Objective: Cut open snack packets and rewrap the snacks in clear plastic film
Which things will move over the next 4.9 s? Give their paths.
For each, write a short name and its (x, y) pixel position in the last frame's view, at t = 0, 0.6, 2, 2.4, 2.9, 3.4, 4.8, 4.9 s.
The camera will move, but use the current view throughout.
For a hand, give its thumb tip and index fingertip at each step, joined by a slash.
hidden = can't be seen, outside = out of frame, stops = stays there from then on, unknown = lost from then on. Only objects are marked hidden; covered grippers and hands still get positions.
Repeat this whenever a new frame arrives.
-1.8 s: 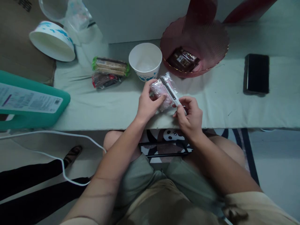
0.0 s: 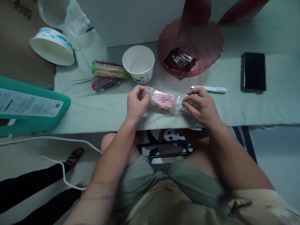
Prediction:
red and orange snack packets: (164, 101) (163, 95) (164, 102) (171, 102) (180, 95) (235, 43) (187, 53) (187, 53)
clear plastic film sheet: (165, 101) (163, 97) (157, 118) (159, 118) (160, 112) (165, 109) (167, 112) (166, 113)
black smartphone: (254, 71) (254, 71) (254, 71) (254, 71) (254, 71) hidden (251, 66) (250, 65)
left hand: (150, 93)/(148, 92) (150, 110)/(148, 103) (154, 92)/(151, 94) (147, 88)/(145, 91) (142, 91)/(142, 92) (148, 94)/(150, 96) (149, 94)/(151, 97) (149, 95)/(151, 98)
right hand: (183, 103)/(181, 103) (180, 106)/(174, 102) (167, 110)/(160, 92) (169, 110)/(165, 94) (175, 100)/(171, 97) (207, 44)/(209, 51) (232, 73)/(260, 61) (232, 77)/(265, 59)

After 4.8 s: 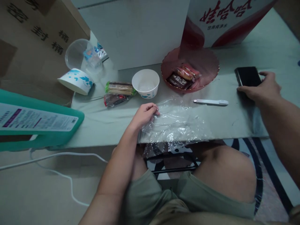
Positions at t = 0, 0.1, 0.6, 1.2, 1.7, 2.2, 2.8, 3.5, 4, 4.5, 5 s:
clear plastic film sheet: (173, 125) (172, 126) (163, 126) (160, 127) (163, 124) (157, 124) (166, 121) (169, 121) (166, 133) (162, 133) (156, 132)
left hand: (156, 108)/(158, 111) (155, 109)/(158, 112) (153, 111)/(153, 107) (150, 111)/(147, 103) (145, 108)/(136, 106) (139, 106)/(130, 96) (150, 108)/(145, 102) (152, 101)/(149, 101) (134, 155)/(142, 142) (144, 114)/(141, 116) (138, 108)/(134, 112)
right hand: (232, 86)/(256, 74) (233, 89)/(262, 74) (163, 132)/(159, 131) (165, 130)/(162, 127) (185, 118)/(185, 113) (176, 120)/(181, 120) (190, 111)/(191, 112) (193, 111)/(196, 110) (194, 128)/(193, 130) (189, 135)/(185, 137) (194, 125)/(192, 118)

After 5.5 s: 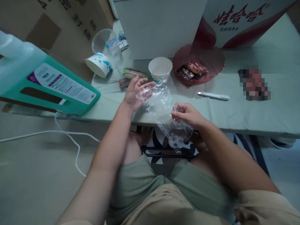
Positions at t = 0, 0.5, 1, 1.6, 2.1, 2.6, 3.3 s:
clear plastic film sheet: (167, 112) (170, 105) (172, 109) (173, 108) (170, 105) (171, 101) (173, 100)
left hand: (140, 75)/(149, 81) (164, 101)/(169, 98) (160, 103)/(165, 103) (165, 109)/(159, 98) (163, 102)/(164, 97) (156, 99)/(155, 91) (169, 99)/(171, 93)
right hand: (168, 115)/(175, 114) (177, 103)/(175, 100) (183, 105)/(183, 106) (173, 109)/(175, 93) (181, 101)/(180, 97) (180, 106)/(184, 98) (185, 99)/(181, 99)

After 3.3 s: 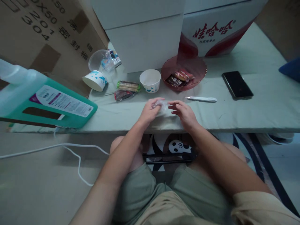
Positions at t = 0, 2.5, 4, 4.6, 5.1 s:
white utility knife: (202, 99) (202, 99) (199, 102) (171, 102) (188, 117)
clear plastic film sheet: (163, 108) (150, 80) stops
green-edged cracker packets: (129, 86) (159, 104) (160, 104) (163, 102) (154, 102)
left hand: (160, 106)/(162, 101) (153, 96)/(158, 95) (160, 106)/(157, 97) (164, 107)/(164, 100) (152, 103)/(148, 97)
right hand: (173, 105)/(171, 106) (166, 106)/(169, 108) (199, 104)/(198, 103) (170, 101)/(170, 104) (187, 113)/(186, 113)

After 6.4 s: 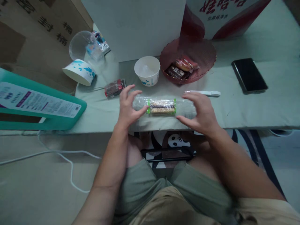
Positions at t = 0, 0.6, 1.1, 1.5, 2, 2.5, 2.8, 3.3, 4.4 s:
green-edged cracker packets: (162, 107) (157, 108) (156, 109) (160, 110) (191, 92) (196, 56) stops
clear plastic film sheet: (163, 107) (160, 112) (156, 116) (155, 119) (157, 112) (159, 113) (156, 114) (149, 116) (160, 104)
left hand: (145, 104)/(139, 96) (141, 94)/(137, 90) (143, 121)/(137, 133) (143, 105)/(141, 106) (136, 98)/(136, 100) (137, 98)/(138, 99) (140, 101)/(141, 96) (134, 96)/(133, 96) (148, 97)/(151, 98)
right hand: (182, 111)/(181, 99) (177, 130)/(171, 128) (160, 115)/(148, 103) (162, 119)/(156, 106) (180, 102)/(183, 82) (188, 87)/(188, 78) (171, 122)/(171, 105) (174, 126)/(170, 126) (164, 100)/(168, 101)

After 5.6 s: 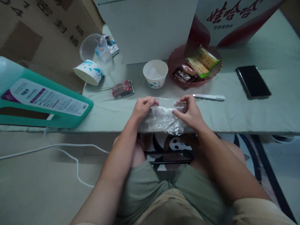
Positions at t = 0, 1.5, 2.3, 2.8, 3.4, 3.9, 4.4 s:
white utility knife: (209, 97) (209, 97) (209, 97) (209, 97) (209, 97) (208, 97) (199, 99)
clear plastic film sheet: (164, 117) (171, 97) (140, 79) (147, 76) (155, 73) stops
film-wrapped dark red snack pack: (123, 89) (123, 89) hidden hidden (126, 90) (155, 104) (164, 102)
left hand: (156, 97)/(158, 105) (168, 104)/(166, 97) (145, 82)/(141, 83) unknown
right hand: (172, 111)/(177, 102) (174, 107)/(177, 106) (178, 99)/(179, 99) (182, 96)/(182, 98) (180, 101)/(181, 102) (198, 100)/(195, 95) (196, 102)/(193, 98)

